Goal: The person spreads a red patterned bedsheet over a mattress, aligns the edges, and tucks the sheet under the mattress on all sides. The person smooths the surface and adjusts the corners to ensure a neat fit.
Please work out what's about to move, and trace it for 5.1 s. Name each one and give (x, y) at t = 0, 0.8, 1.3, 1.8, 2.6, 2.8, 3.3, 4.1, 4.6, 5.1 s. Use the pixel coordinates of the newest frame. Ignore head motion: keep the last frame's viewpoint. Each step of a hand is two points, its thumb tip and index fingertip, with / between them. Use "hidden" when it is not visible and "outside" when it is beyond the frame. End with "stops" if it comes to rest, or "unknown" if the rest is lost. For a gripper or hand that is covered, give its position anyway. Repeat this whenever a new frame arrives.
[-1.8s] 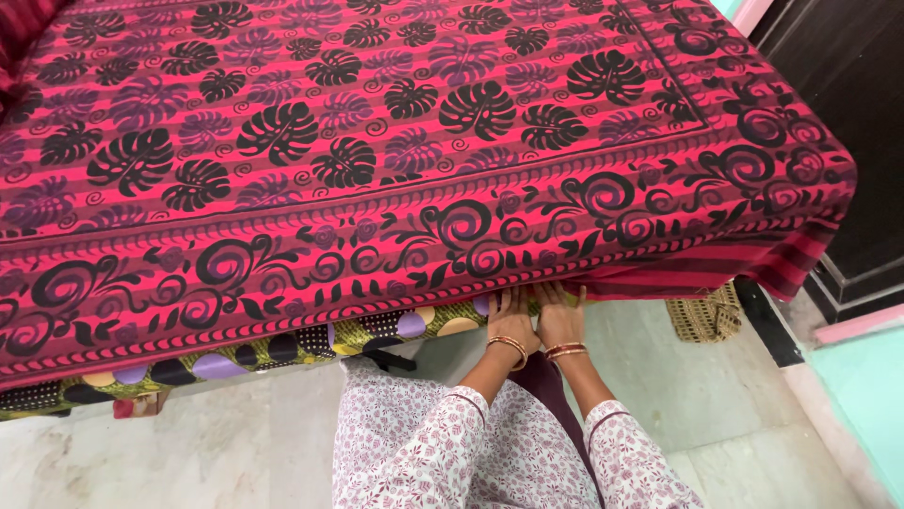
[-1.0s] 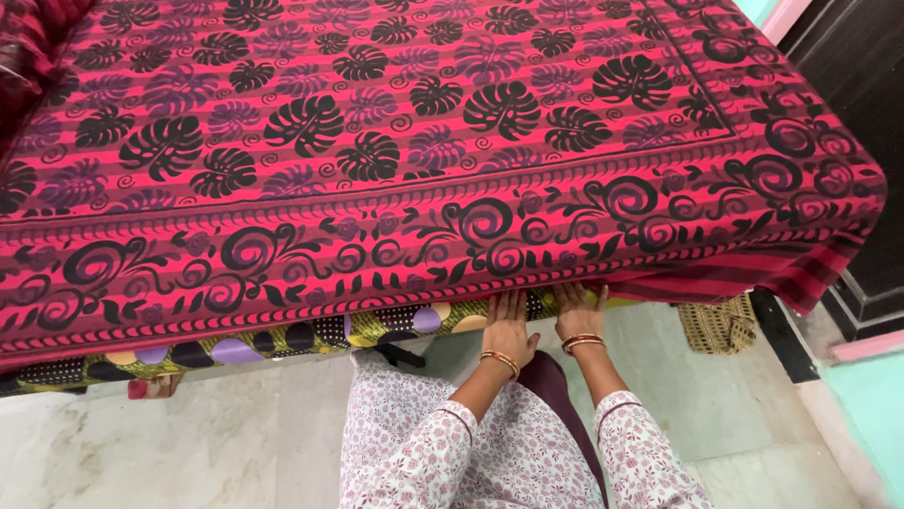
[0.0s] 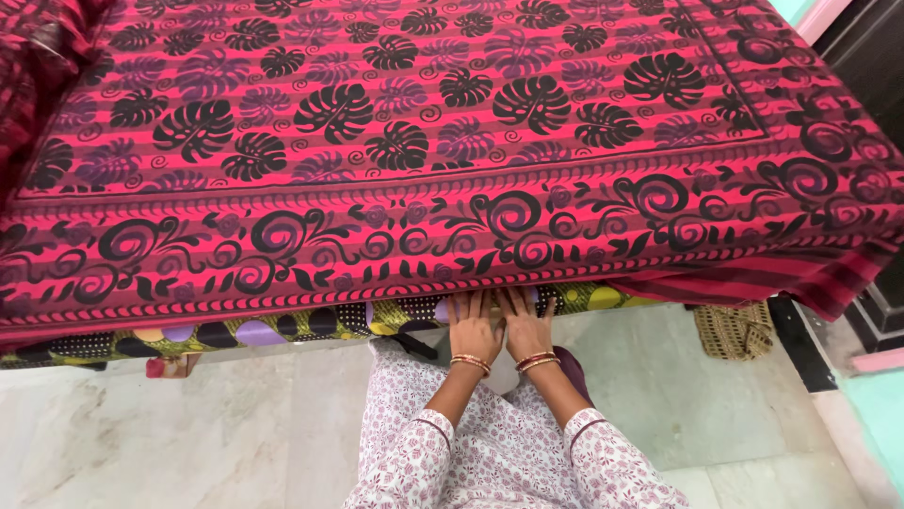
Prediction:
red patterned bedsheet: (428, 127) (440, 92) (441, 95) (444, 87) (443, 84) (444, 85) (445, 88) (445, 80) (451, 44) (448, 47)
left hand: (502, 325)/(487, 288) (528, 300)/(532, 270) (565, 263)/(560, 211) (559, 258)/(565, 207) (583, 249)/(595, 184) (584, 248)/(595, 185) (587, 249)/(596, 185) (589, 242)/(597, 178) (580, 236)/(593, 175) (581, 235)/(595, 175)
right hand: (508, 322)/(500, 291) (541, 295)/(542, 270) (574, 257)/(590, 212) (581, 246)/(597, 204) (585, 245)/(600, 202) (589, 245)/(601, 203) (595, 245)/(603, 202) (595, 239)/(604, 197) (587, 232)/(603, 210) (589, 237)/(604, 215)

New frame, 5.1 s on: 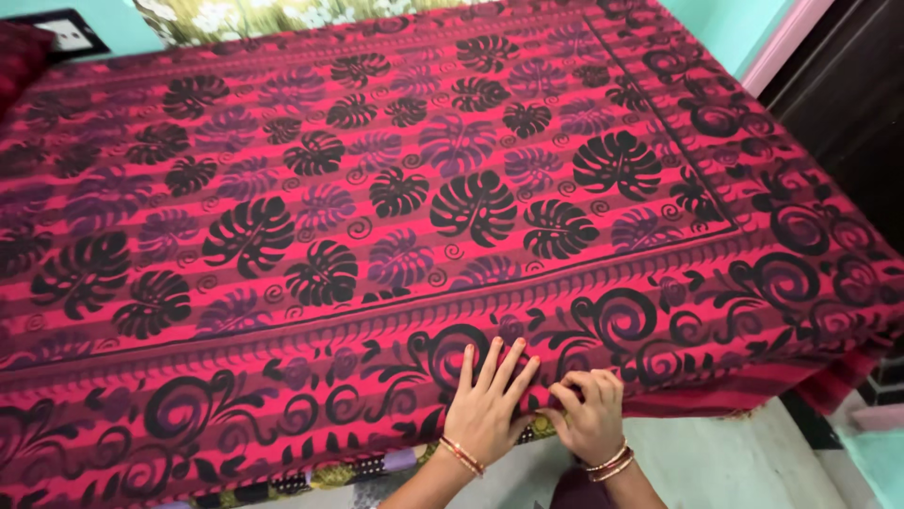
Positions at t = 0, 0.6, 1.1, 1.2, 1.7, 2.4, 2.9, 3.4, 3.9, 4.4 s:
red patterned bedsheet: (355, 233) (352, 258) (358, 271) (359, 271) (371, 269) (369, 263) (372, 258) (352, 248) (361, 254) (353, 249)
left hand: (534, 421)/(535, 357) (535, 407)/(535, 345) (532, 404)/(532, 346) (534, 403)/(533, 344) (541, 407)/(537, 348) (551, 410)/(547, 353) (552, 411)/(557, 369) (604, 443)/(605, 404) (649, 460)/(630, 400) (656, 446)/(652, 399)
right hand: (544, 408)/(554, 386) (546, 388)/(553, 366) (559, 396)/(554, 374) (559, 397)/(554, 373) (588, 433)/(579, 396) (611, 429)/(606, 398) (605, 432)/(611, 399) (613, 429)/(626, 392) (641, 416)/(652, 389) (675, 411)/(685, 385)

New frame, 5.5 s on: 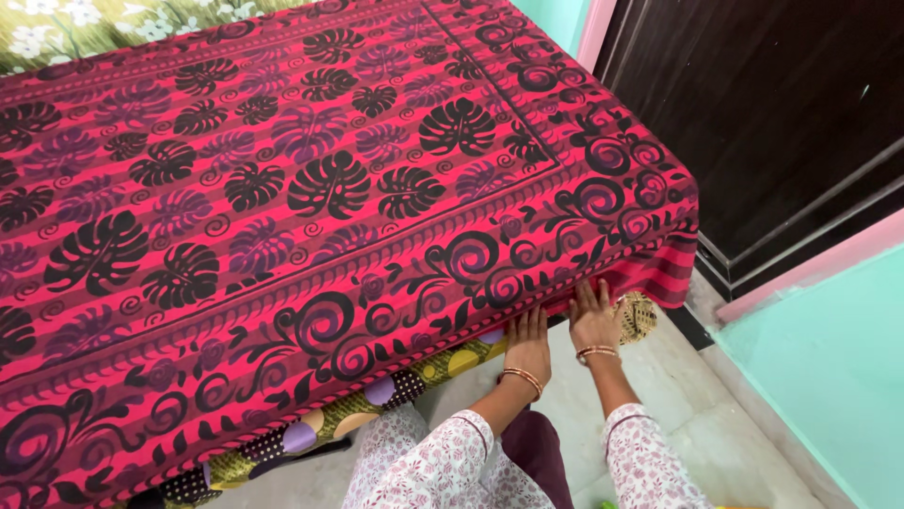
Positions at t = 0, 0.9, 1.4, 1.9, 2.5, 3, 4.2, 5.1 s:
red patterned bedsheet: (209, 240) (204, 244) (196, 250) (199, 248) (185, 246) (189, 241) (237, 72) (252, 86)
left hand: (544, 346)/(538, 308) (569, 340)/(548, 292) (567, 346)/(552, 295) (562, 353)/(562, 306) (490, 300)/(497, 256) (495, 296)/(507, 249) (507, 264)/(500, 211) (638, 242)/(624, 231)
right hand: (574, 302)/(580, 282) (572, 311)/(577, 287) (571, 292)/(572, 273) (581, 301)/(582, 279) (521, 266)/(531, 235) (523, 268)/(535, 234) (536, 252)/(540, 216) (665, 195)/(645, 224)

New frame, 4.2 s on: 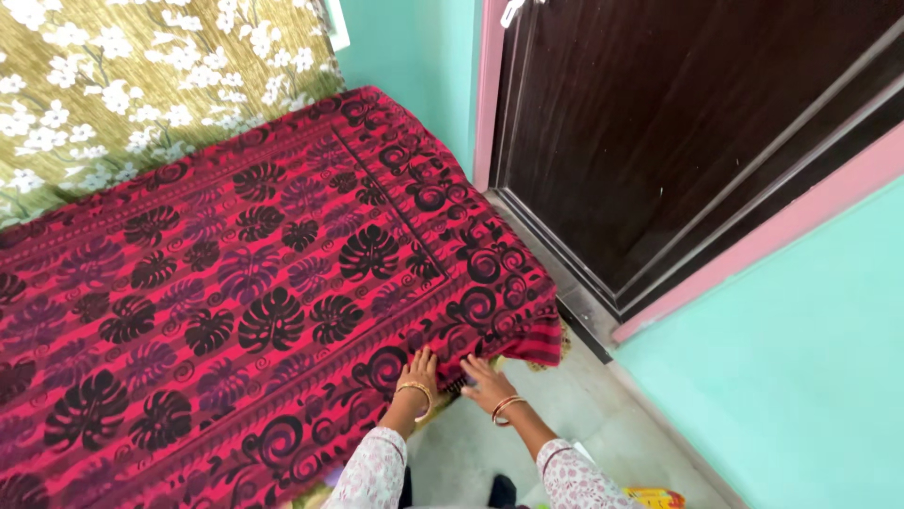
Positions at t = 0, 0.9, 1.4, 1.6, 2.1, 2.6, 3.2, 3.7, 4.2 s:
red patterned bedsheet: (212, 298) (223, 299) (228, 290) (235, 281) (241, 250) (234, 278) (238, 281) (240, 281) (214, 298)
left hand: (444, 395)/(433, 350) (536, 364)/(528, 350) (535, 352)/(533, 349) (544, 352)/(547, 345) (521, 296)/(496, 269) (527, 299)/(500, 275) (540, 308)/(510, 275) (542, 312)/(512, 278) (552, 334)/(534, 317)
right hand: (462, 389)/(463, 355) (549, 327)/(544, 339) (546, 318)/(547, 327) (544, 312)/(549, 313) (526, 303)/(521, 273) (528, 304)/(519, 269) (532, 303)/(520, 271) (545, 302)/(548, 256) (556, 297)/(532, 318)

